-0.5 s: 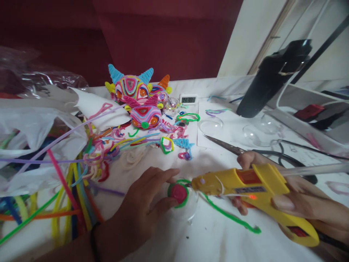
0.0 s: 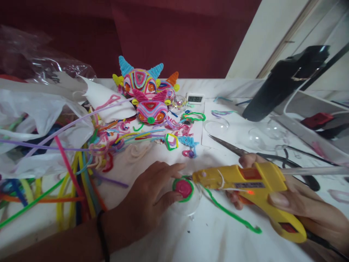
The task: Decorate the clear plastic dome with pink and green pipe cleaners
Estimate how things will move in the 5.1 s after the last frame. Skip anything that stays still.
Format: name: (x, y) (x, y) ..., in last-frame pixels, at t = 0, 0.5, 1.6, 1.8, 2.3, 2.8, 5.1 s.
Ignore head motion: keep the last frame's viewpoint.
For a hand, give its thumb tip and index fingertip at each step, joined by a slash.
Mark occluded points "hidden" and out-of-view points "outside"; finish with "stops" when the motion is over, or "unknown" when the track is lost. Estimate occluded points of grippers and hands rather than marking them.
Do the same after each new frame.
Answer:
clear plastic dome with pink coil: (184, 194) (185, 192) (184, 194) (184, 194) (186, 192) (187, 189) (187, 183)
green pipe cleaner: (222, 208) (224, 207) (220, 206) (218, 210) (200, 183) (195, 186) (191, 182)
yellow hot glue gun: (254, 186) (265, 193) (231, 184) (233, 188) (237, 187) stops
left hand: (179, 190)/(186, 167) (179, 189)/(186, 166) (180, 193)/(187, 172) (180, 193)/(188, 180) (178, 194)/(191, 193) (177, 194)/(193, 191) (182, 190)/(187, 177)
right hand: (271, 192)/(245, 172) (292, 203)/(258, 171) (244, 193)/(234, 183) (234, 197)/(222, 185) (209, 194)/(200, 196) (211, 198)/(202, 208) (218, 204)/(191, 194)

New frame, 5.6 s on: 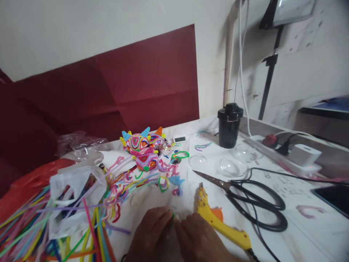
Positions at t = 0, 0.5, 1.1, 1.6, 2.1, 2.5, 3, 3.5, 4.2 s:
clear plastic dome with pink coil: (174, 218) (174, 220) (173, 223) (171, 230) (169, 228) (165, 228) (169, 226) (170, 229) (172, 230)
green pipe cleaner: (173, 216) (174, 218) (174, 221) (175, 232) (175, 231) (173, 236) (178, 232) (174, 228) (177, 228)

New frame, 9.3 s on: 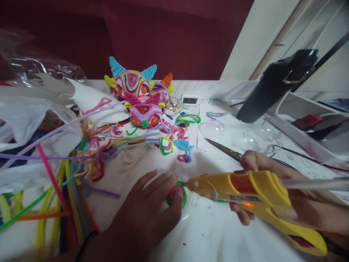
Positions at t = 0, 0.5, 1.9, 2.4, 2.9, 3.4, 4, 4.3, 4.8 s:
green pipe cleaner: (184, 185) (190, 186) (205, 195) (207, 199) (193, 195) (192, 202) (185, 197) (184, 199) (193, 203)
yellow hot glue gun: (252, 194) (261, 208) hidden (230, 170) (230, 177) stops
left hand: (171, 202)/(181, 197) (170, 204)/(181, 198) (169, 201)/(181, 194) (166, 204)/(181, 196) (170, 208)/(183, 199) (174, 207)/(185, 192) (170, 209)/(184, 192) stops
right hand: (268, 206)/(249, 179) (303, 202)/(267, 184) unknown

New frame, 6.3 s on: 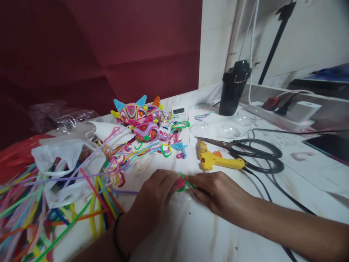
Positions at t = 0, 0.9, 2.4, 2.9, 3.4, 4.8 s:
green pipe cleaner: (189, 185) (186, 182) (189, 181) (185, 178) (186, 175) (189, 169)
yellow hot glue gun: (216, 161) (216, 161) (216, 161) (216, 161) (216, 161) (225, 136)
right hand: (190, 189)/(187, 193) (194, 192)/(191, 199) (193, 185)/(189, 190) (189, 179)/(187, 189) (193, 175)/(193, 183) (225, 140)/(225, 144)

